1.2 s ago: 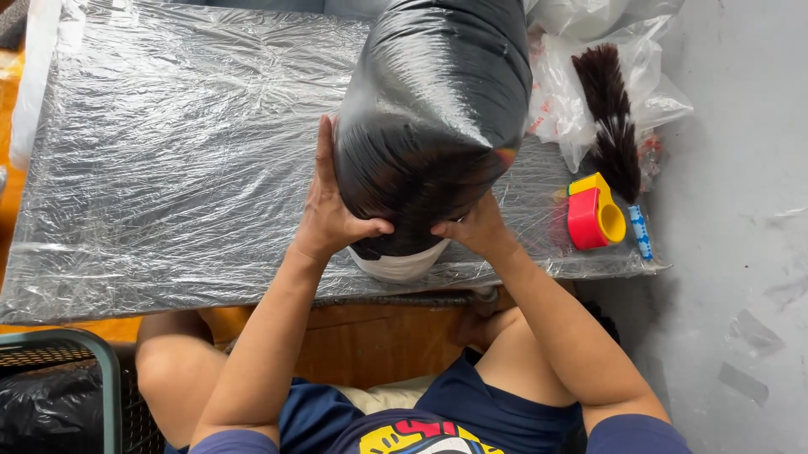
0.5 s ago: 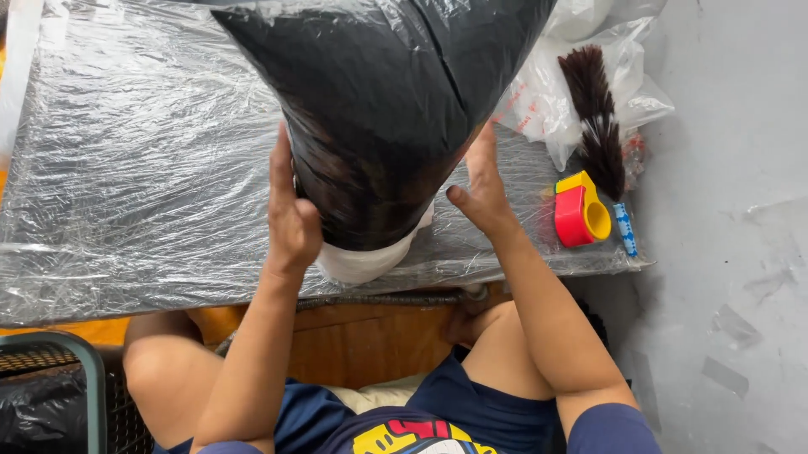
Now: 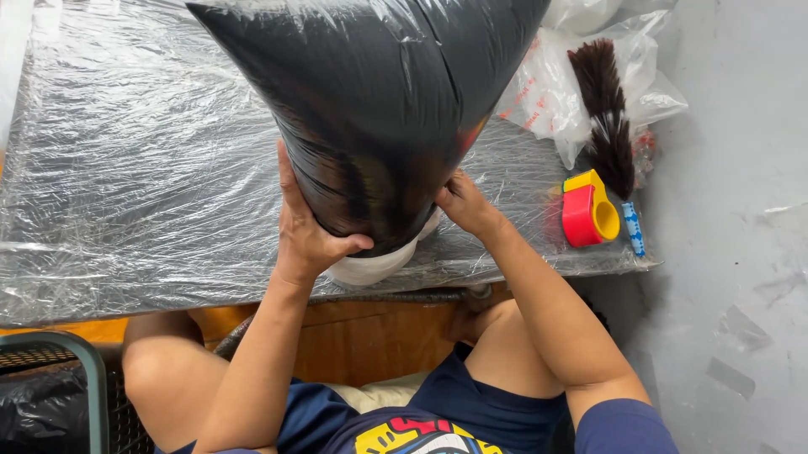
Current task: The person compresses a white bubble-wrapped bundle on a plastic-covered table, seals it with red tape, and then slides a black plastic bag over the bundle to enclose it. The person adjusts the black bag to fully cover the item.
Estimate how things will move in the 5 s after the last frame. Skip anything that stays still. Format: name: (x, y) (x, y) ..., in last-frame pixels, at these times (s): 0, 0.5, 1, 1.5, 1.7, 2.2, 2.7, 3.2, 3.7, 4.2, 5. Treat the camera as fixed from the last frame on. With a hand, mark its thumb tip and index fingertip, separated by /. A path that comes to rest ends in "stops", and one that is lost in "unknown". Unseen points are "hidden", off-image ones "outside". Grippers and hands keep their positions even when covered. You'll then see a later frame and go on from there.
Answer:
black plastic bag: (375, 113) (370, 119) (363, 119) (340, 108) (345, 103) (347, 86) (360, 83) (361, 87) (368, 90) (370, 92) (348, 88)
white wrapped bundle: (375, 262) (373, 263) (370, 260) (359, 238) (358, 231) (371, 204) (372, 205) (374, 210) (378, 214) (380, 217) (405, 205)
left hand: (381, 252)/(270, 141) (371, 248)/(275, 155) (354, 248)/(274, 157) (285, 178)/(290, 160) (293, 165)/(285, 149) (297, 164)/(325, 175) (324, 179)/(320, 191) (331, 190)/(308, 156) (335, 192)/(329, 162) (341, 191)/(338, 168) (345, 203)/(312, 165)
right hand: (433, 192)/(412, 169) (428, 193)/(411, 180) (432, 181)/(405, 176) (420, 181)/(412, 157) (414, 181)/(412, 159) (441, 166)/(420, 169) (445, 174)/(442, 185) (444, 184)/(424, 159) (445, 191)/(417, 162) (445, 192)/(414, 167) (435, 192)/(423, 169)

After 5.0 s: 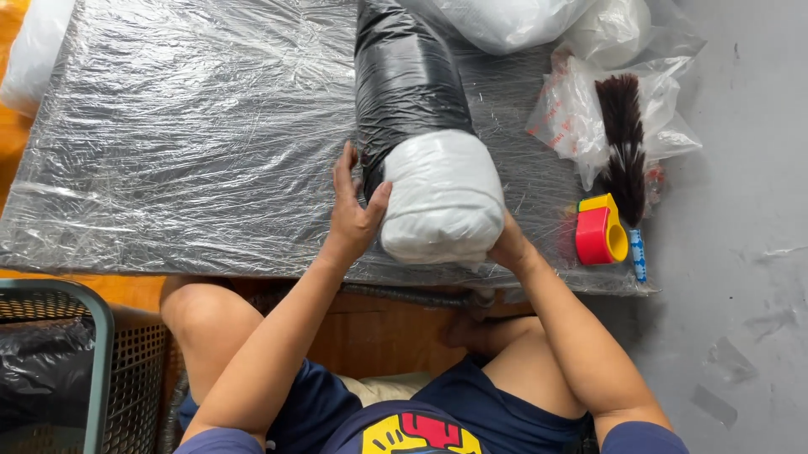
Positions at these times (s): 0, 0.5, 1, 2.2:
black plastic bag: (407, 76) (409, 73) (405, 74) (410, 129)
white wrapped bundle: (442, 195) (445, 189) (414, 178) (355, 189)
left hand: (391, 185)/(361, 144) (385, 180)/(360, 173) (351, 174)/(391, 177) (247, 213)/(274, 222)
right hand: (470, 188)/(458, 165) (473, 191)/(455, 172) (476, 176)/(456, 165) (537, 362)/(544, 354)

